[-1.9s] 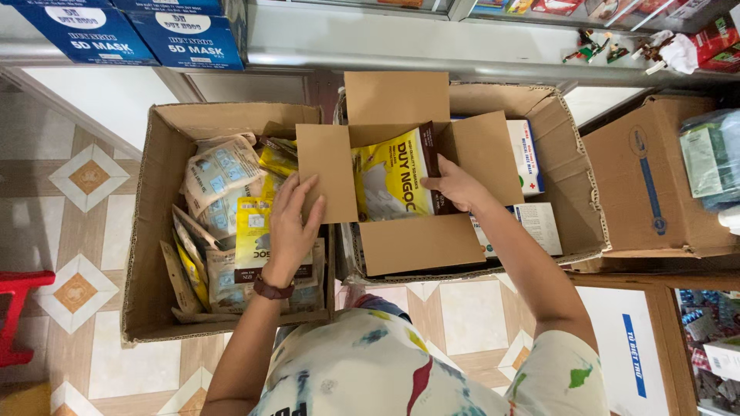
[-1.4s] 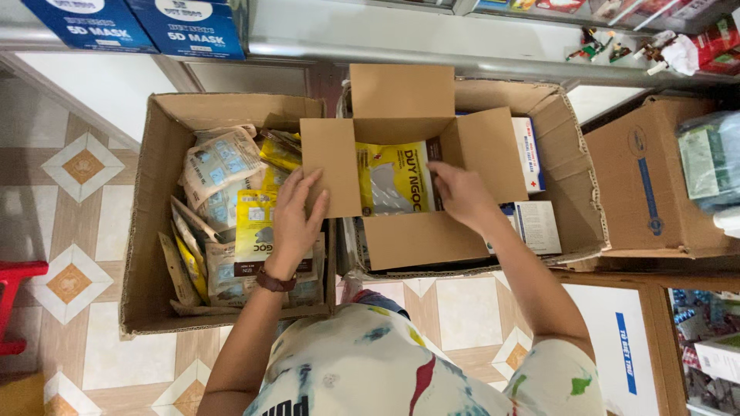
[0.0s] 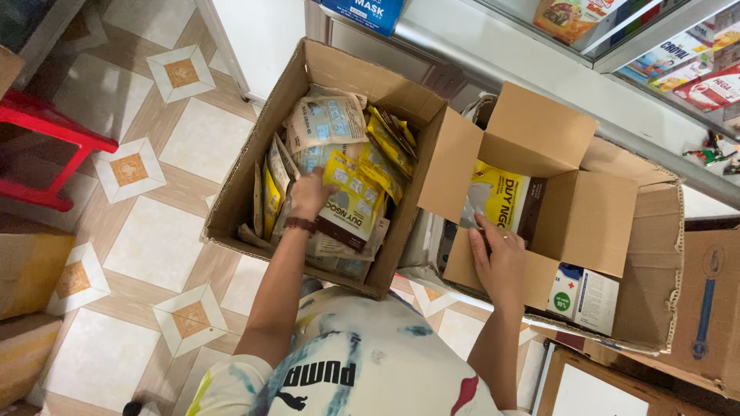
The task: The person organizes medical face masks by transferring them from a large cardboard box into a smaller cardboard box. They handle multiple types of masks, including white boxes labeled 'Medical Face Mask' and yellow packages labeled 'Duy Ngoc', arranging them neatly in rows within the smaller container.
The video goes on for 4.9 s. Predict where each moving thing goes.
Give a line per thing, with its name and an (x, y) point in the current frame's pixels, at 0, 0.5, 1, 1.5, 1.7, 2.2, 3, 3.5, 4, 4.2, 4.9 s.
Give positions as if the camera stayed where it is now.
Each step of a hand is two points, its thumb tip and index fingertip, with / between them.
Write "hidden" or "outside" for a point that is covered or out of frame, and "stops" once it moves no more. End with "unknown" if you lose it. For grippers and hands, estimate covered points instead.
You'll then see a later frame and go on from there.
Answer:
yellow Duy Ngoc mask packet: (350, 201) (342, 142) (408, 198) (501, 187) (555, 174) (519, 189) (490, 194) (498, 197) stops
yellow Duy Ngoc mask packet: hidden hidden hidden hidden (426, 161) (426, 161) (426, 161) (426, 161) (387, 170) (384, 169) (410, 181)
left hand: (337, 189)/(322, 171) (299, 171)/(302, 165) (361, 198)/(366, 203) (461, 214)/(456, 220) (484, 217)/(486, 211) (431, 184)/(432, 168) (429, 181)/(431, 165) (391, 156)/(395, 136) (380, 164)/(361, 171) (376, 165)/(376, 159) (326, 195)/(330, 195)
right hand: (472, 231)/(479, 218) (471, 227)/(478, 211) (467, 239)/(481, 213) (564, 260)/(544, 229) (573, 222)/(585, 204) (563, 194)/(569, 169) (532, 206)/(543, 166) (490, 218)/(488, 203) (489, 231)/(501, 213) (483, 230)/(497, 212) (467, 230)/(464, 215)

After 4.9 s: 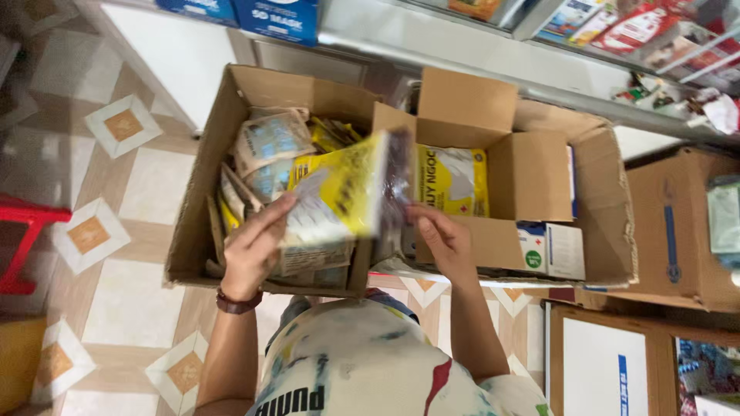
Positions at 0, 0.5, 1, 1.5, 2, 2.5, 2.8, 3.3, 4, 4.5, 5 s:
yellow Duy Ngoc mask packet: (347, 191) (495, 168) (465, 169) (451, 178) (448, 179) (440, 180) stops
yellow Duy Ngoc mask packet: (335, 150) (335, 150) (335, 150) (335, 150) (335, 150) (335, 150) (335, 150) (333, 156) (334, 158) (308, 173) (265, 181)
left hand: (281, 221)/(284, 220) (390, 190)/(409, 174) (371, 197)/(366, 174) (372, 198)/(366, 174) (372, 197)/(366, 174) (304, 173)/(299, 158) (324, 177)/(320, 166) (344, 166)/(334, 157) (340, 167)/(325, 170) (302, 173)/(307, 166) (201, 187)/(210, 156)
right hand: (426, 222)/(421, 209) (515, 193)/(506, 176) (489, 170)/(489, 153) (466, 177)/(470, 160) (458, 192)/(453, 177) (447, 206)/(442, 185) (439, 221)/(446, 206) (438, 223)/(441, 211) (439, 221)/(441, 209) (436, 220)/(440, 204) (362, 242)/(364, 211)

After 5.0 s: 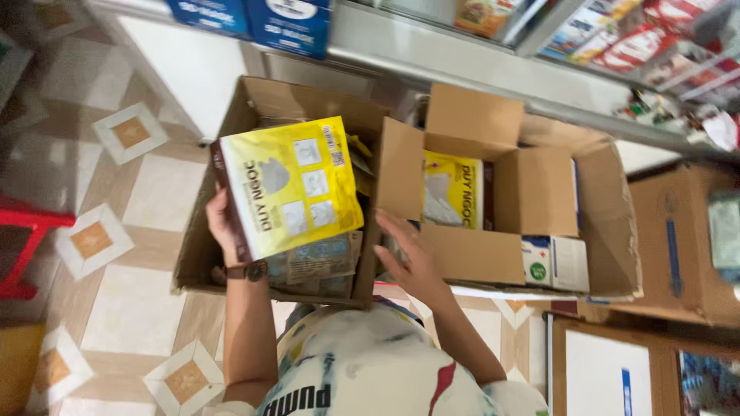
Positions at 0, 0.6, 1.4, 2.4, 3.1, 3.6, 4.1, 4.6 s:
yellow Duy Ngoc mask packet: (289, 187) (442, 187) (495, 177) (466, 190) stops
yellow Duy Ngoc mask packet: (352, 167) (352, 167) (352, 167) (352, 167) (350, 173) (328, 167) (300, 170) (357, 183)
left hand: (223, 191)/(233, 161) (383, 194)/(389, 179) (438, 166)/(468, 153) (355, 142)/(362, 128) (360, 168)/(349, 150) (314, 161)/(306, 155) (264, 175)/(249, 178) (301, 204)/(277, 179)
right hand: (378, 250)/(382, 219) (460, 229)/(463, 208) (513, 185)/(511, 167) (460, 216)/(456, 202) (454, 228)/(460, 214) (449, 229)/(451, 219) (423, 231)/(420, 221) (421, 242)/(416, 214)

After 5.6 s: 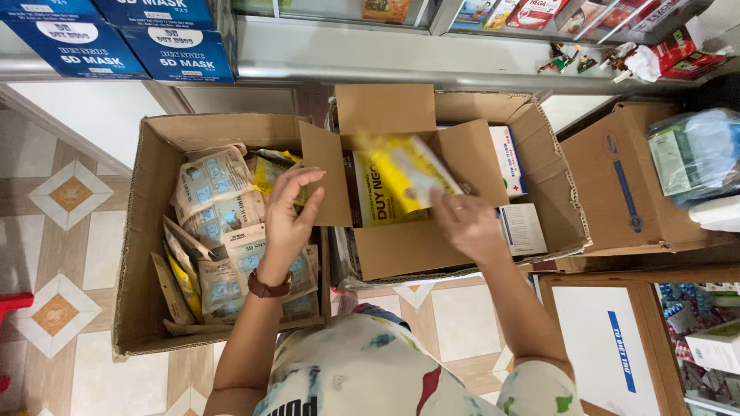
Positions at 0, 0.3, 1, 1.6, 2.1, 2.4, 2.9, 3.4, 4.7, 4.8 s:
yellow Duy Ngoc mask packet: (410, 171) (400, 180) (390, 179) (393, 184) (393, 184) (393, 184) (393, 184) hidden hidden hidden
yellow Duy Ngoc mask packet: (273, 173) (273, 173) (273, 173) (282, 183) (275, 185) (224, 189) (251, 229) (366, 196) (392, 182) (393, 183)
left hand: (321, 190)/(319, 173) (317, 190)/(315, 174) (271, 179)/(268, 165) (296, 197)/(286, 180) (280, 186)/(273, 180) (229, 200)/(219, 197) (280, 273)/(257, 257) (371, 265)/(363, 270) (320, 221)/(316, 203) (320, 220)/(316, 202)
right hand: (446, 208)/(436, 188) (413, 215)/(411, 211) (392, 227)/(390, 207) (394, 227)/(397, 212) (392, 225)/(393, 213) (386, 226)/(387, 212) (367, 266)/(359, 249) (413, 255)/(404, 219) (406, 150)/(404, 136) (417, 151)/(414, 134)

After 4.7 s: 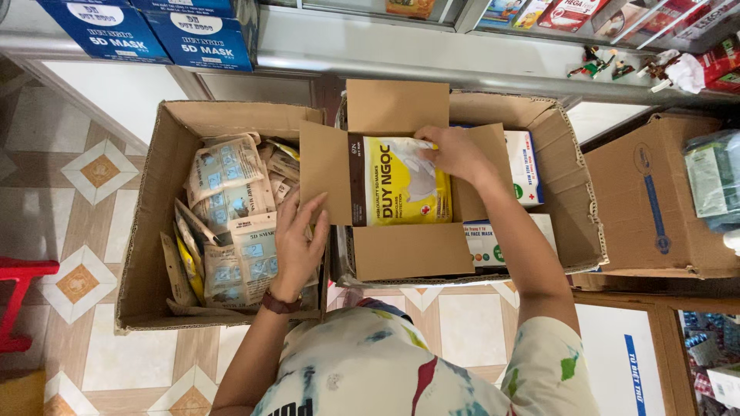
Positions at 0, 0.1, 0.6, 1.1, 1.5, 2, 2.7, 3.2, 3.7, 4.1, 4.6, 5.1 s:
yellow Duy Ngoc mask packet: (400, 180) (401, 181) (402, 183) (383, 195) (383, 195) (383, 195) (383, 195) (383, 195) (383, 195) (383, 195) hidden hidden
yellow Duy Ngoc mask packet: (190, 266) (190, 266) (190, 266) (190, 266) (176, 240) (182, 236) (216, 223) (293, 207) (401, 180) (407, 173) (400, 174) (396, 176)
left hand: (324, 214)/(322, 195) (324, 213)/(322, 195) (329, 214)/(326, 194) (276, 222)/(266, 202) (208, 247)/(185, 250) (204, 252)/(199, 260) (161, 248)/(175, 227) (229, 214)/(250, 191) (272, 205)/(303, 191) (271, 206)/(294, 199) (269, 207)/(289, 202) (202, 192)/(215, 184)
right hand: (418, 148)/(417, 134) (429, 150)/(428, 133) (406, 216)/(390, 192) (382, 220)/(382, 207) (385, 215)/(382, 208) (375, 214)/(373, 206) (305, 282)/(297, 261) (355, 255)/(353, 252) (446, 207)/(446, 189) (426, 198)/(419, 176) (400, 226)/(399, 192) (404, 224)/(406, 189)

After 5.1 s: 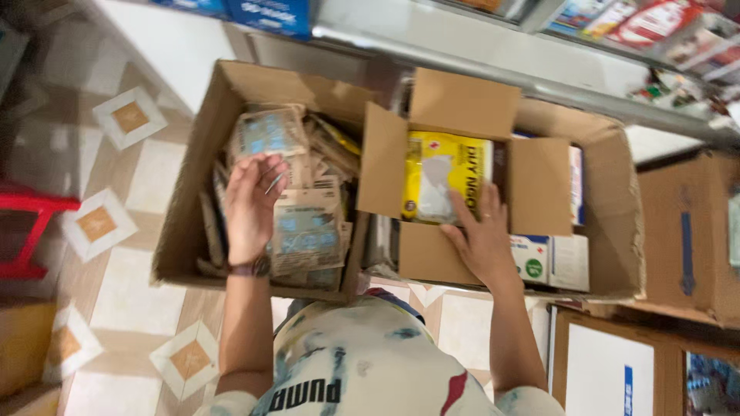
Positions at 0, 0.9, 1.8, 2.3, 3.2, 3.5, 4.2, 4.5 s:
yellow Duy Ngoc mask packet: (453, 178) (467, 168) (467, 168) (467, 168) (467, 168) hidden hidden hidden
yellow Duy Ngoc mask packet: (338, 136) (339, 133) (273, 130) (426, 199) (458, 186) (464, 181) (467, 179) (475, 186)
left hand: (250, 165)/(263, 158) (368, 151)/(358, 143) (239, 158)/(220, 151) (371, 215)/(366, 191) (415, 203)/(413, 171) (437, 241)/(435, 198) (441, 231)/(433, 187) (399, 196)/(371, 141)
right hand: (445, 226)/(454, 191) (447, 260)/(451, 238) (417, 242)/(422, 218) (427, 244)/(426, 224) (464, 235)/(464, 199) (468, 223)/(472, 191) (470, 220)/(478, 187) (597, 240)/(618, 226)

